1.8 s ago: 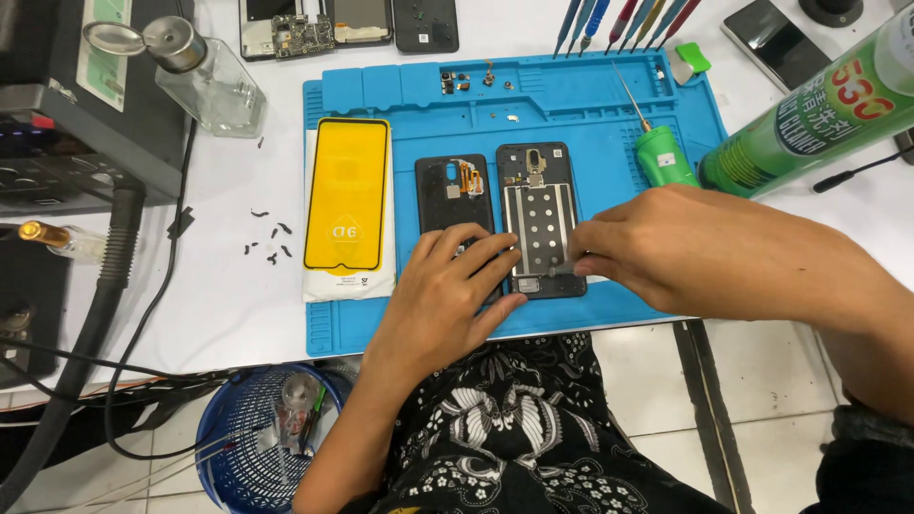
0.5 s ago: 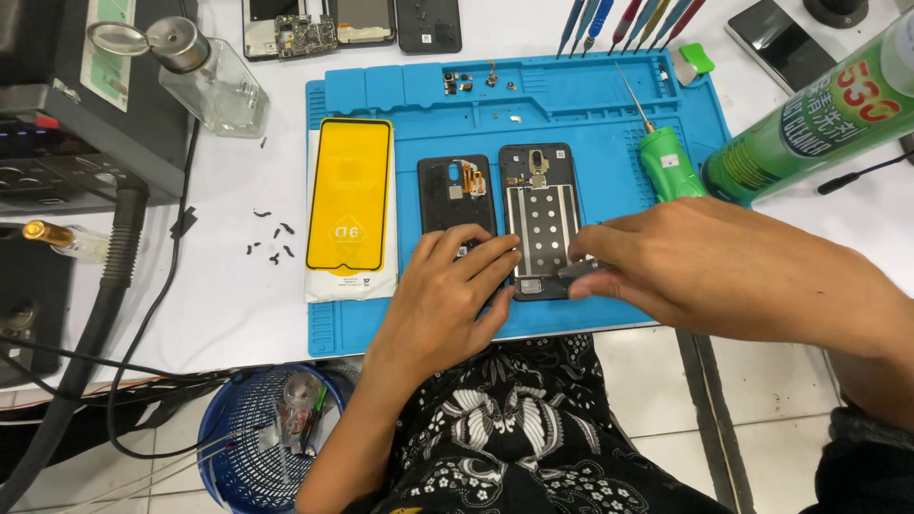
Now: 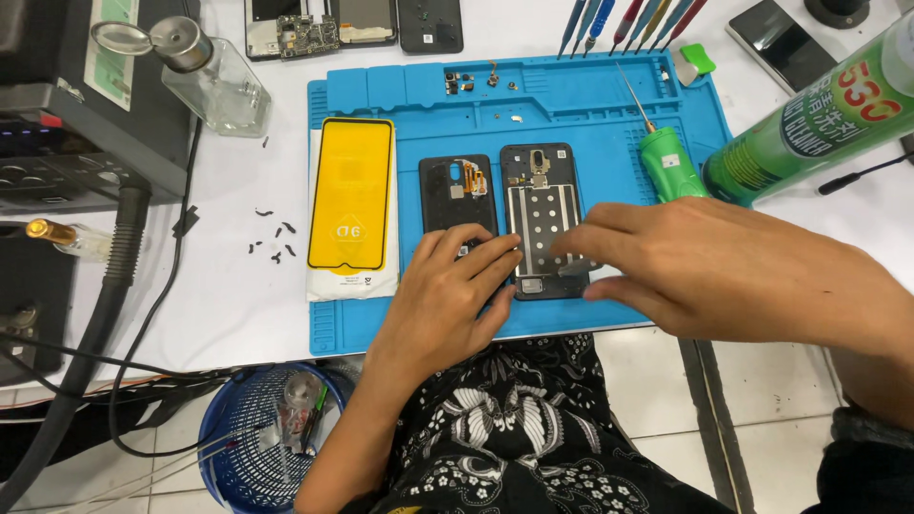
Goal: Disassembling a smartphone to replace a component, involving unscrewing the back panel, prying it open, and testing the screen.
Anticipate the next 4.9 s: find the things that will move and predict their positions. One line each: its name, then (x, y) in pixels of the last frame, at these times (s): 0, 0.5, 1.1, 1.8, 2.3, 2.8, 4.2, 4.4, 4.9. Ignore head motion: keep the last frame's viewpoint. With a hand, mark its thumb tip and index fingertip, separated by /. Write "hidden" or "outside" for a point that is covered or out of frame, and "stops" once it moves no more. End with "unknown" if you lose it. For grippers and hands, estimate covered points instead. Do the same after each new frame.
silver metal craft knife: (586, 264) (584, 266) (575, 260) hidden hidden hidden hidden (552, 267) (579, 257)
left hand: (514, 285)/(520, 252) (512, 285)/(520, 251) (473, 255)/(484, 242) (524, 296)/(517, 252) (525, 297)/(516, 253) (527, 296)/(518, 249) (526, 296)/(517, 250) (525, 295)/(516, 249) (513, 277)/(499, 279)
right hand: (598, 298)/(570, 258) (600, 286)/(587, 272) (583, 269)/(577, 260) (545, 279)/(588, 276) (537, 283)/(591, 277) (547, 292)/(526, 268) (564, 279)/(578, 278) (576, 281)/(569, 275) (591, 271)/(572, 253)

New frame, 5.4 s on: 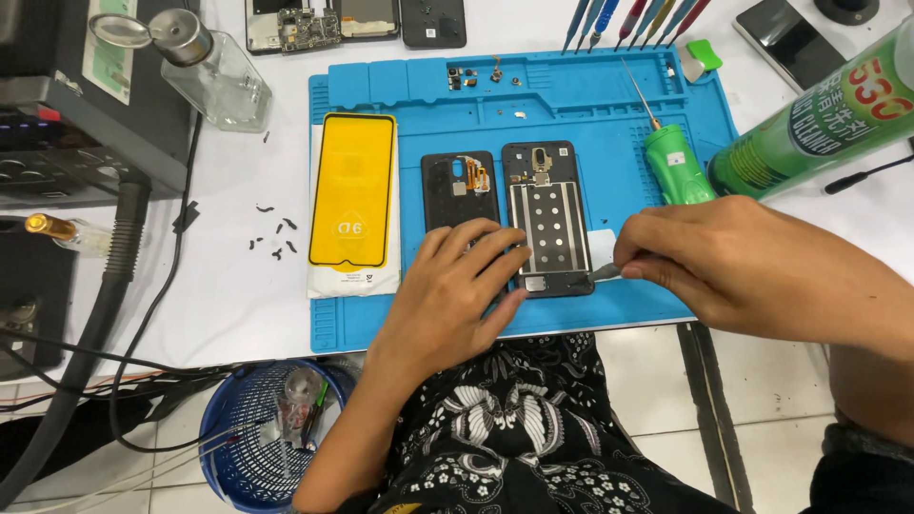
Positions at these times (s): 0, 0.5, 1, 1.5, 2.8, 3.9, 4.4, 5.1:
silver metal craft knife: (611, 270) (592, 281) (602, 275) (613, 268) hidden (584, 266) (633, 269) (621, 281)
left hand: (527, 288)/(527, 254) (527, 295)/(526, 255) (525, 294)/(524, 254) (526, 295)/(524, 252) (526, 294)/(527, 253) (532, 293)/(526, 274) (497, 259)/(497, 255) (527, 296)/(529, 260)
right hand: (629, 276)/(626, 269) (608, 288)/(640, 283) (621, 309)/(564, 269) (612, 297)/(595, 258) (691, 277)/(590, 274) (607, 277)/(581, 261) (657, 279)/(655, 271) (640, 296)/(648, 280)

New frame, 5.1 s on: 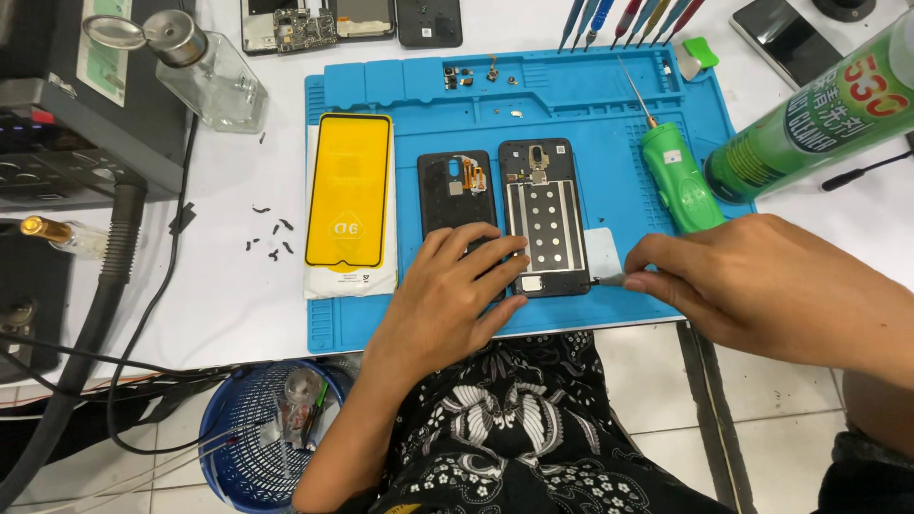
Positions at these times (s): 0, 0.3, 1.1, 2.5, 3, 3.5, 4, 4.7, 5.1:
silver metal craft knife: (617, 280) (606, 281) (624, 271) (623, 265) (595, 264) (555, 281) hidden hidden hidden
left hand: (524, 295)/(525, 259) (525, 295)/(526, 260) (525, 295)/(526, 260) (528, 296)/(525, 259) (479, 258)/(480, 260) (491, 289)/(519, 256) (489, 276)/(520, 255) stops
right hand: (636, 295)/(644, 278) (633, 298)/(638, 296) (640, 293)/(613, 268) (643, 283)/(618, 264) (598, 282)/(581, 264) (579, 289)/(570, 279) (562, 287)/(566, 287) (546, 293)/(569, 290) (528, 299)/(582, 287)

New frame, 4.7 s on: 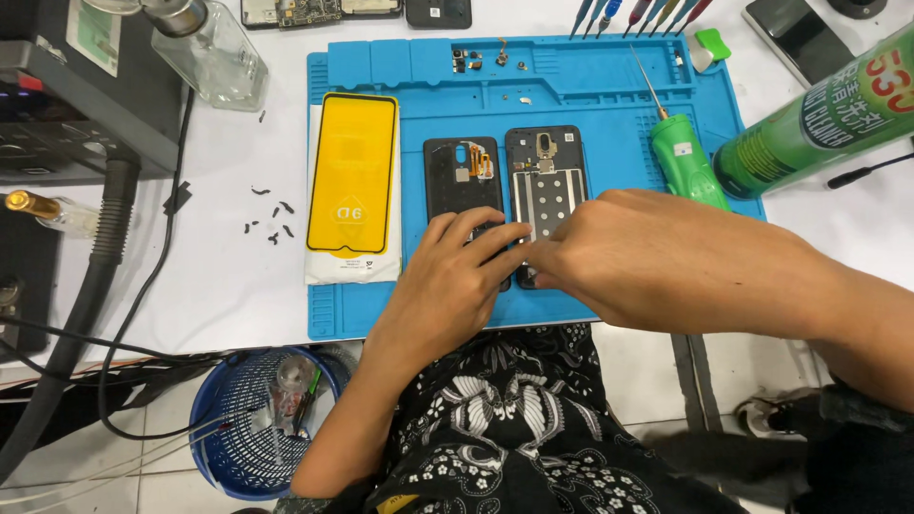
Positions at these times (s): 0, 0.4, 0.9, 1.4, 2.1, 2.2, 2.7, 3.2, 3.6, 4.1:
right hand: (556, 283)/(580, 280) (538, 287)/(593, 277) (594, 269)/(589, 296) (553, 279)/(571, 286) (544, 302)/(534, 272) (543, 279)/(610, 281) (614, 269)/(570, 296) (549, 299)/(605, 285) (566, 291)/(595, 288) (614, 266)/(556, 276)

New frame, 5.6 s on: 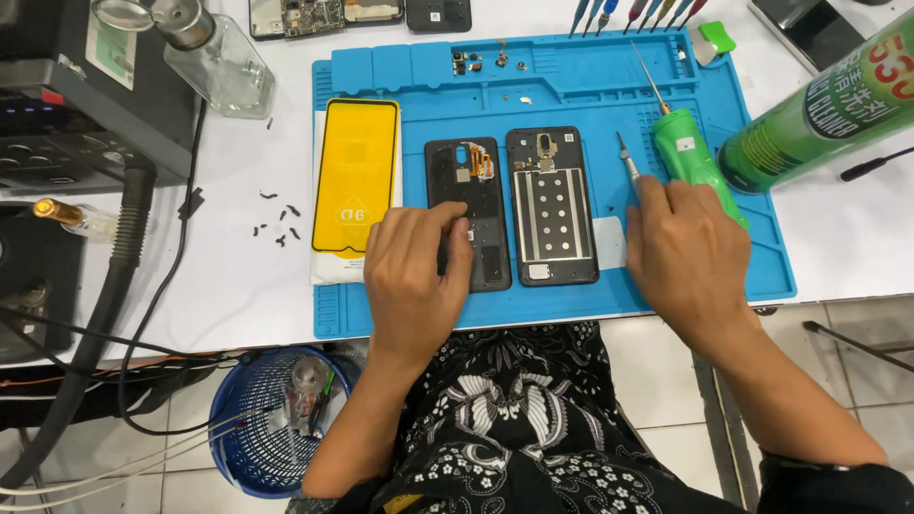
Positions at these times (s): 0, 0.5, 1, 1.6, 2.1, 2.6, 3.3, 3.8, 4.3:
dark smartphone with back cover removed: (551, 206) (547, 204) (547, 203) (582, 167) (614, 173) (555, 210) (553, 211) (534, 191) (526, 189)
silver metal craft knife: (630, 167) (645, 181) stops
left hand: (461, 219)/(463, 212) (481, 230)/(484, 215) (481, 231)/(486, 213) (482, 232)/(485, 216) (481, 229)/(480, 208) (544, 243)/(513, 176) (547, 234)/(530, 197) (516, 212)/(498, 170) (511, 207)/(492, 168)
right hand: (639, 211)/(646, 188) (513, 229)/(569, 192) (514, 244)/(571, 190) (582, 211)/(590, 172) (634, 178)/(693, 188) (579, 261)/(588, 212) (581, 251)/(619, 206) (604, 213)/(589, 180) (609, 217)/(576, 204)

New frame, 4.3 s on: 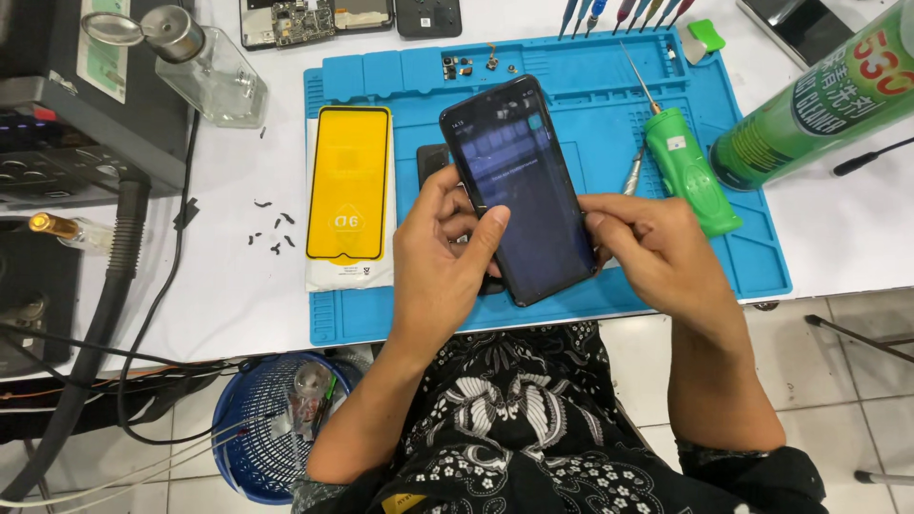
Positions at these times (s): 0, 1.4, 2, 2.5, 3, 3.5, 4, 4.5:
dark smartphone with back cover removed: (517, 191) (558, 207) (555, 217) (561, 201) (522, 210) (512, 217) (525, 224) (526, 224)
left hand: (502, 210)/(482, 171) (515, 230)/(534, 198) (507, 225)/(526, 204) (544, 258)/(530, 196) (525, 261)/(507, 191) (492, 267)/(488, 202) (497, 278)/(497, 205) (494, 279)/(497, 206)
right hand: (601, 216)/(568, 204) (538, 300)/(601, 158) (539, 306)/(595, 168) (527, 282)/(611, 160) (560, 272)/(567, 178) (671, 78)/(672, 65) (687, 78)/(693, 72) (695, 72)/(701, 64)

